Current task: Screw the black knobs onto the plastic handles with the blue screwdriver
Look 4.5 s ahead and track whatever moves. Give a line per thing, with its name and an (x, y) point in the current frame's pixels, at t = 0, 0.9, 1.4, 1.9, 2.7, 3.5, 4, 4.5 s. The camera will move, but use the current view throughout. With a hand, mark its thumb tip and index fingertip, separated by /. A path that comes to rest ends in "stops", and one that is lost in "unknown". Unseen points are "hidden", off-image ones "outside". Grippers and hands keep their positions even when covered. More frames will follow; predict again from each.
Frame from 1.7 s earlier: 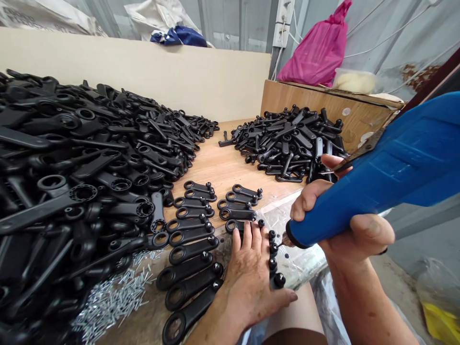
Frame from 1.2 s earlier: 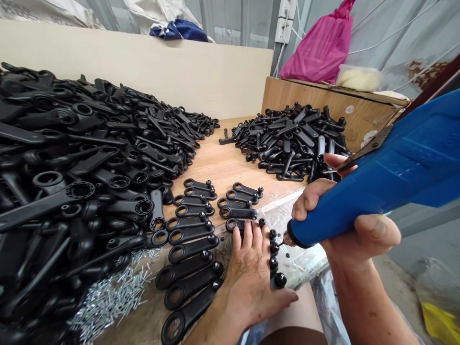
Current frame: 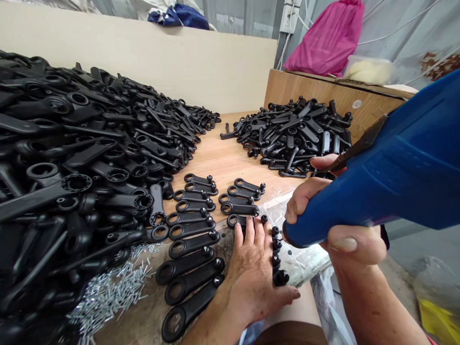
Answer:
blue electric screwdriver: (377, 178) (361, 164) (459, 203) (412, 191) (390, 189) hidden (441, 223) (425, 214)
right hand: (333, 235)/(323, 174) (312, 225)/(300, 163) (404, 244)/(350, 187) (389, 253)/(335, 162) (330, 265)/(300, 186) unknown

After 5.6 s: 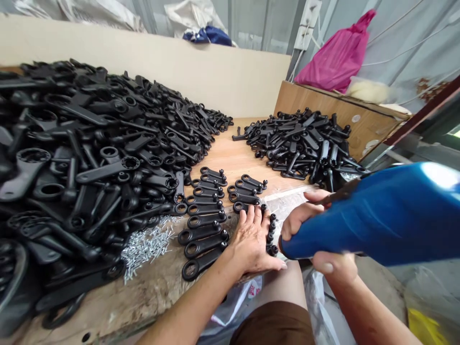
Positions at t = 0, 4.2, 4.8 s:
blue electric screwdriver: (374, 220) (293, 191) (228, 134)
bunch of black plastic handles with knobs: (203, 237) (203, 231) (212, 232)
left hand: (288, 268)/(268, 213) (229, 267)/(219, 214) (217, 226)/(223, 214)
right hand: (315, 254)/(300, 214) (318, 145)/(269, 143) (211, 158)/(220, 136)

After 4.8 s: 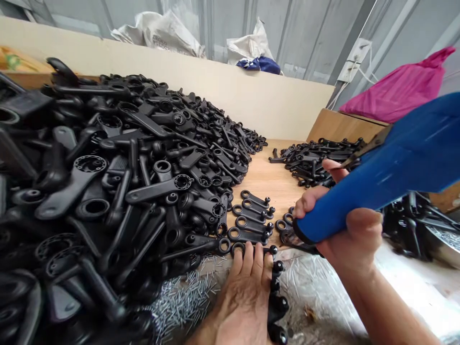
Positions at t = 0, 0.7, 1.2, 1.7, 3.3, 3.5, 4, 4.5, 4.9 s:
blue electric screwdriver: (381, 174) (378, 185) (372, 187) (376, 200) (354, 205) (353, 205) (354, 204) (361, 216) (363, 223)
left hand: (261, 272)/(267, 254) (262, 277)/(269, 256) (263, 287)/(268, 256) (285, 332)/(271, 257) (256, 287)/(267, 259) (256, 285)/(269, 257) (266, 291)/(267, 261) (268, 287)/(267, 259) (265, 294)/(268, 258)
right hand: (368, 213)/(322, 167) (360, 224)/(323, 173) (326, 226)/(305, 193) (291, 247)/(296, 222) (357, 224)/(336, 187) (352, 226)/(334, 188) (342, 225)/(331, 189) (384, 204)/(354, 184) (424, 237)/(357, 184)

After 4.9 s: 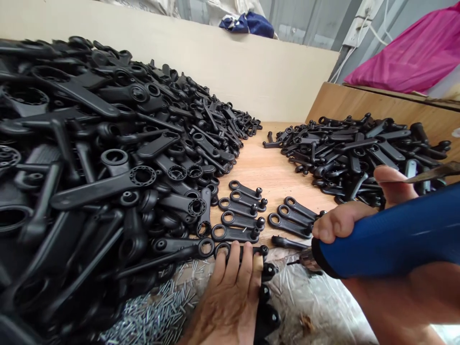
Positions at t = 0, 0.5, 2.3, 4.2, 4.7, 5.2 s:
blue electric screwdriver: (395, 235) hidden hidden hidden (388, 268) (380, 296)
left hand: (255, 299)/(259, 257) (260, 277)/(259, 255) (256, 277)/(259, 254) (259, 287)/(261, 256) (257, 278)/(260, 253) (275, 326)/(262, 256)

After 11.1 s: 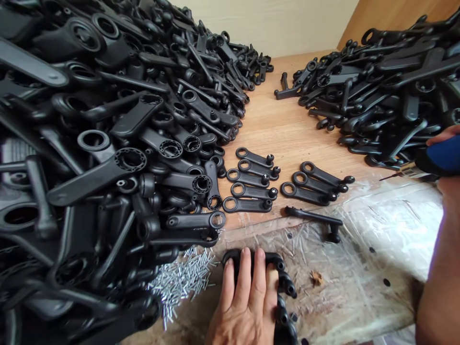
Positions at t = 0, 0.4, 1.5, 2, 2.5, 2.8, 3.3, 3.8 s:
bunch of black plastic handles with knobs: (252, 182) (252, 182) (252, 182) (252, 182) (252, 182) (252, 182) (247, 171) (243, 170)
left hand: (274, 304)/(273, 270) outside/(273, 261) unknown

